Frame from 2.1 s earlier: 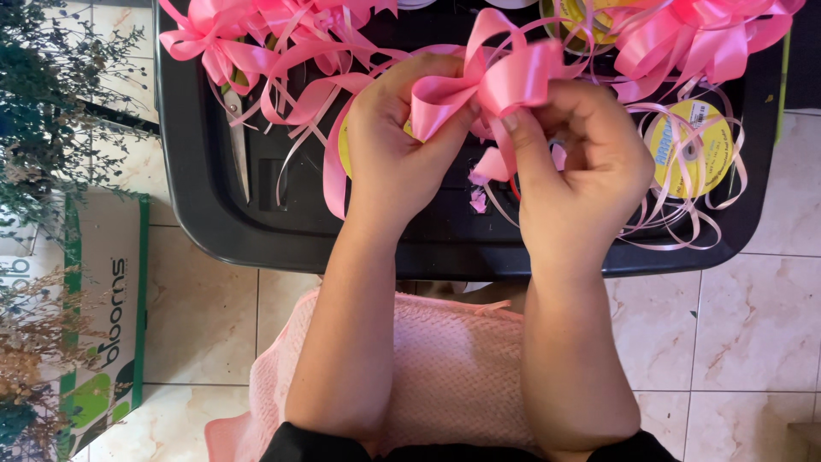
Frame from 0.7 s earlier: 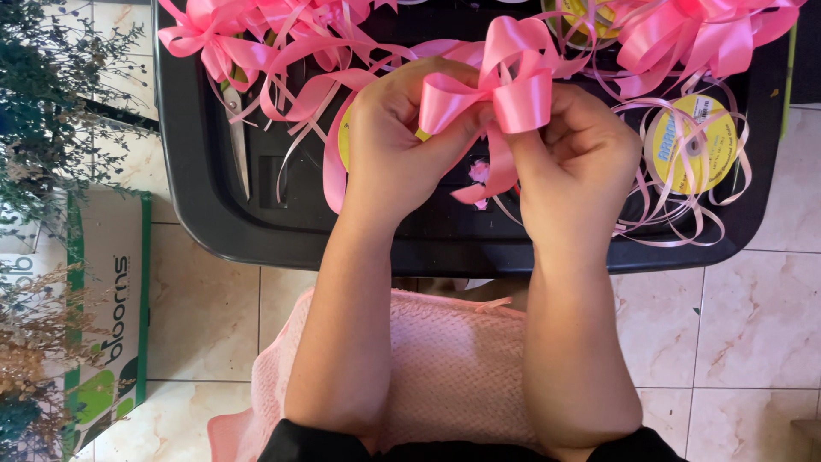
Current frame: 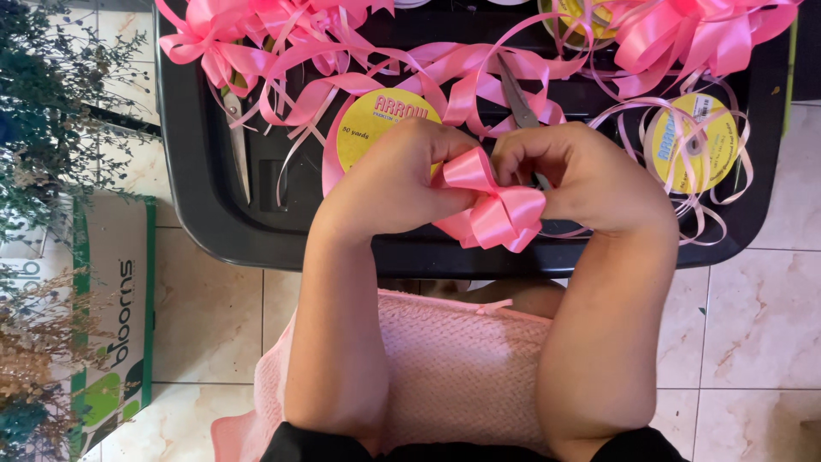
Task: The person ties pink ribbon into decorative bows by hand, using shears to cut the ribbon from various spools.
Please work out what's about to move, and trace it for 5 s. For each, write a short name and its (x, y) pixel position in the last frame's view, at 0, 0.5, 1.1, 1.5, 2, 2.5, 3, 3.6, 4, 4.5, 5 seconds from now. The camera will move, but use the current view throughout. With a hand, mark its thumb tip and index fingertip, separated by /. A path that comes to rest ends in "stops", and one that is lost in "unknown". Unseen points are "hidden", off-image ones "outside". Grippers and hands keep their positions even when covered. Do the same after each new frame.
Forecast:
pink satin ribbon bow: (493, 200) (482, 177) (522, 137) (533, 105) (510, 92) (509, 90) (504, 93) (510, 105) (500, 100) (496, 90) (490, 89)
left hand: (461, 198)/(459, 198) (459, 174)/(466, 155) (463, 130)/(452, 74) (526, 126)/(517, 131) (487, 112)/(464, 149) (483, 113)/(495, 109) (489, 113)/(493, 107) (495, 121)/(470, 153) (484, 117)/(475, 135) (484, 113)/(465, 146) (478, 106)/(456, 142)
right hand: (503, 208)/(508, 192) (487, 179)/(488, 166) (540, 143)/(518, 124) (537, 118)/(535, 88) (519, 109)/(516, 102) (527, 111)/(519, 109) (535, 133)/(517, 116) (526, 116)/(522, 120) (526, 124)/(515, 126) (521, 103)/(512, 102) (531, 123)/(498, 103)

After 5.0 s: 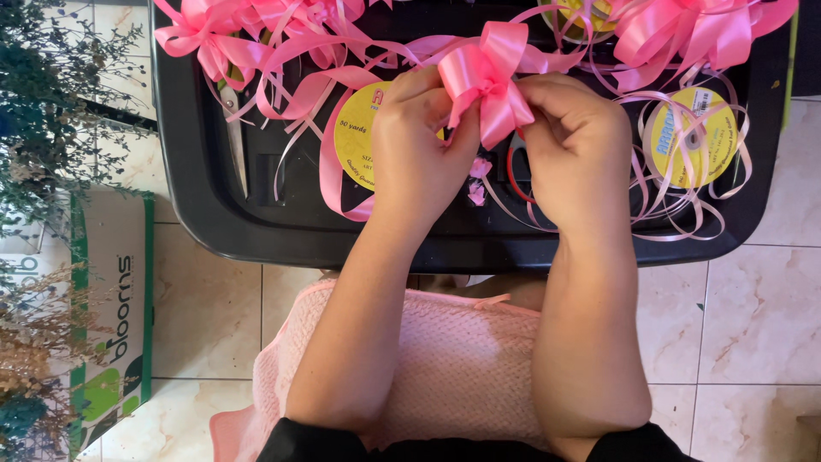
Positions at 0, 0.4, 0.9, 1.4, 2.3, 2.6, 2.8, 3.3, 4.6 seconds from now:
pink satin ribbon bow: (488, 82) (460, 76) (466, 93) (481, 101) (504, 133) (496, 129) (504, 131) (516, 131) (454, 111)
thin pale pink ribbon strip: (682, 144) (682, 144) (682, 144) (596, 123) (599, 124) (591, 118) (586, 119) (627, 46) (517, 137)
left hand: (475, 99)/(452, 136) (449, 98)/(408, 148) (457, 114)/(463, 126) (487, 110)/(425, 147) (477, 160)/(493, 152) (473, 158)/(487, 149) (488, 159)/(498, 149) (501, 141)/(461, 165) (454, 125)/(463, 125)
right hand: (528, 116)/(495, 96) (523, 86)/(502, 90) (551, 78)/(530, 83) (600, 125)/(600, 114) (583, 140)/(581, 143) (589, 138)/(582, 139) (596, 134)/(585, 130) (620, 74)/(628, 69) (520, 125)/(515, 130)

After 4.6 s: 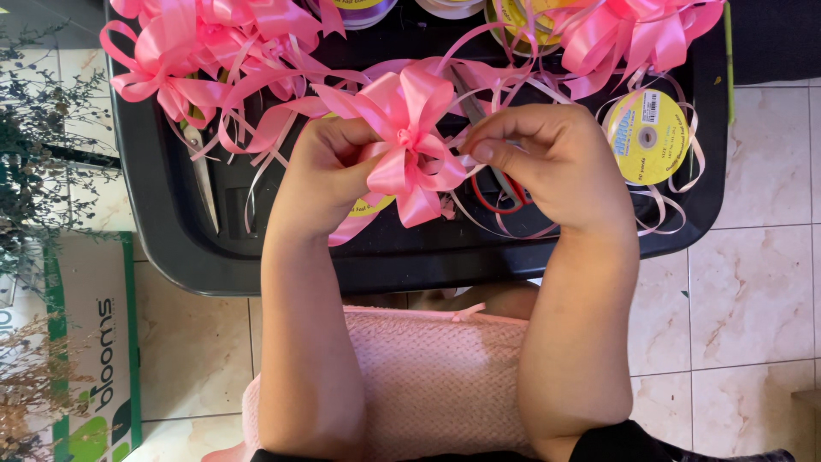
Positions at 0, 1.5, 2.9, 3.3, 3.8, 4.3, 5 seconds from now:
pink satin ribbon bow: (405, 139) (359, 94) (422, 106) (426, 109) (420, 104) stops
thin pale pink ribbon strip: (467, 159) (507, 120) (470, 113) (473, 114) (456, 134) (449, 140) hidden
left hand: (406, 152)/(416, 151) (358, 108)/(351, 140) (422, 121)/(417, 140) (424, 134)/(413, 157) (418, 124)/(418, 143) (423, 120)/(414, 145) (441, 124)/(395, 159)
right hand: (471, 146)/(467, 151) (600, 123)/(584, 116) (454, 126)/(459, 106) (475, 126)/(490, 81) (450, 138)/(462, 120) (447, 140)/(446, 130) (433, 125)/(426, 121)

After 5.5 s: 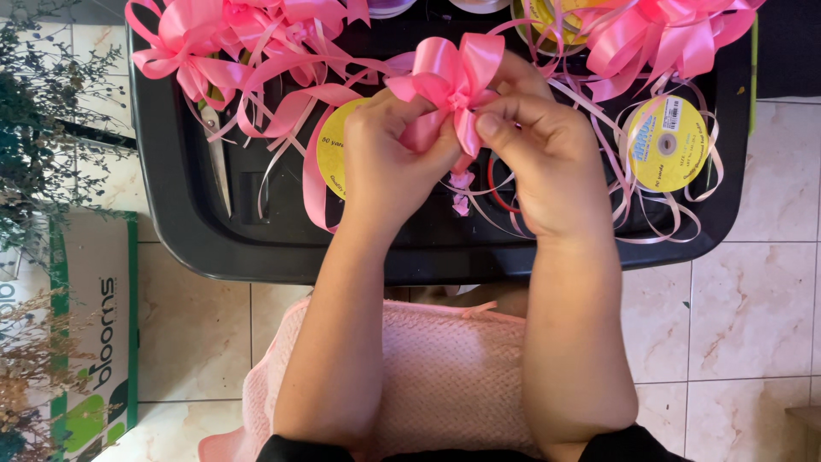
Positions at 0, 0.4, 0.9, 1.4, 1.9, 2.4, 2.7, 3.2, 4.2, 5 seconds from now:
pink satin ribbon bow: (457, 92) (451, 99) (467, 112) (459, 104) (463, 123) (472, 121) (475, 137) (484, 125) (503, 128) (492, 129)
thin pale pink ribbon strip: hidden (461, 194) (464, 153) (449, 140) (468, 152) (467, 167) (518, 122) (436, 138) hidden (460, 172)
left hand: (460, 119)/(433, 144) (445, 125)/(439, 136) (473, 140)/(413, 160) (451, 139)/(406, 155) (453, 165)/(418, 164) (461, 169)/(431, 170) (466, 161)/(438, 173) (475, 168)/(446, 174) (470, 180)/(471, 172) (475, 152)/(479, 149)
right hand: (475, 119)/(469, 129) (447, 183)/(444, 155) (481, 147)/(464, 145) (452, 130)/(498, 97) (481, 120)/(480, 133) (476, 160)/(463, 160) (566, 72)/(566, 83) (462, 133)/(465, 140) (489, 146)/(520, 64) (560, 82)/(549, 61)

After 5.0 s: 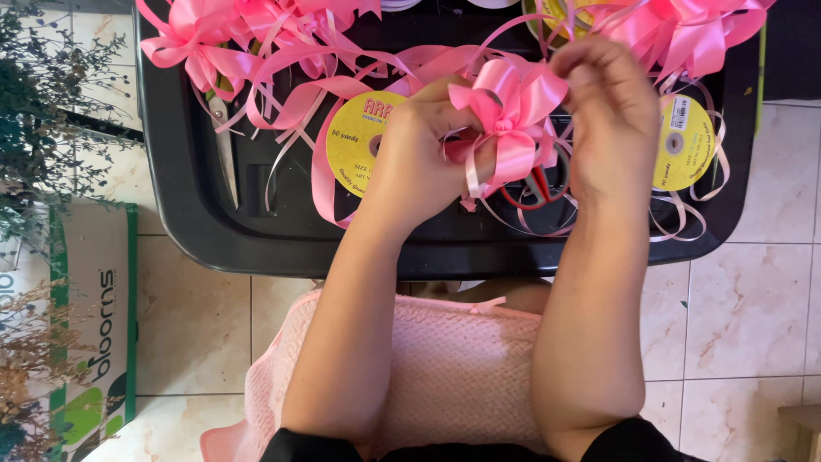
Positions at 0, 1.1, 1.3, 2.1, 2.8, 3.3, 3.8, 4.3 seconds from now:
pink satin ribbon bow: (505, 123) (509, 123) (513, 130) (465, 112) (468, 105) (476, 127) (469, 138) (471, 132)
thin pale pink ribbon strip: (471, 167) (441, 159) (440, 164) (521, 103) (525, 224) (523, 196) (521, 203) (521, 207)
left hand: (487, 146)/(492, 143) (516, 151)/(514, 142) (521, 151)/(521, 162) (465, 137)/(472, 121) (471, 121)/(462, 138) (444, 151)/(409, 166) (466, 155)/(456, 174) (456, 144)/(439, 157)
right hand: (573, 78)/(564, 56) (522, 147)/(503, 90) (527, 158)/(499, 139) (544, 91)/(534, 89) (506, 123)/(496, 107) (528, 138)/(502, 137) (523, 151)/(499, 145) (520, 151)/(500, 137)

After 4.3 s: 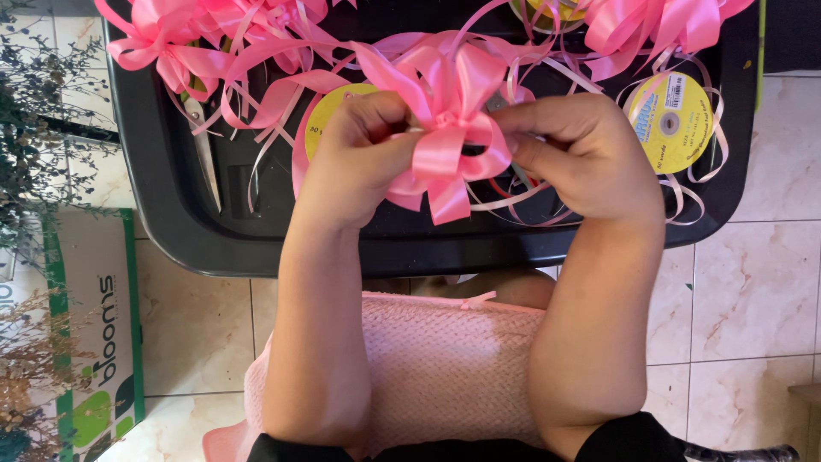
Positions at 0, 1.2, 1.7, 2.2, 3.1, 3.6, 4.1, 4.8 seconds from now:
pink satin ribbon bow: (446, 123) (423, 111) (404, 111) (431, 129) (436, 137) (440, 139) (445, 141) (421, 155)
thin pale pink ribbon strip: (503, 200) (495, 106) (511, 79) (479, 161) (528, 56) (504, 118) (493, 184) (485, 133)
left hand: (431, 136)/(414, 151) (427, 123)/(434, 116) (410, 124)/(410, 136) (422, 143)/(425, 129) (431, 143)/(418, 153) (435, 145)/(424, 158) (430, 145)/(420, 157) (428, 149)/(422, 135)
right hand: (500, 141)/(479, 126) (506, 57)/(510, 95) (593, 36)/(581, 60) (466, 102)/(460, 100) (457, 116)/(471, 84) (461, 127)/(457, 94) (472, 111)/(483, 86) (486, 136)/(476, 96)

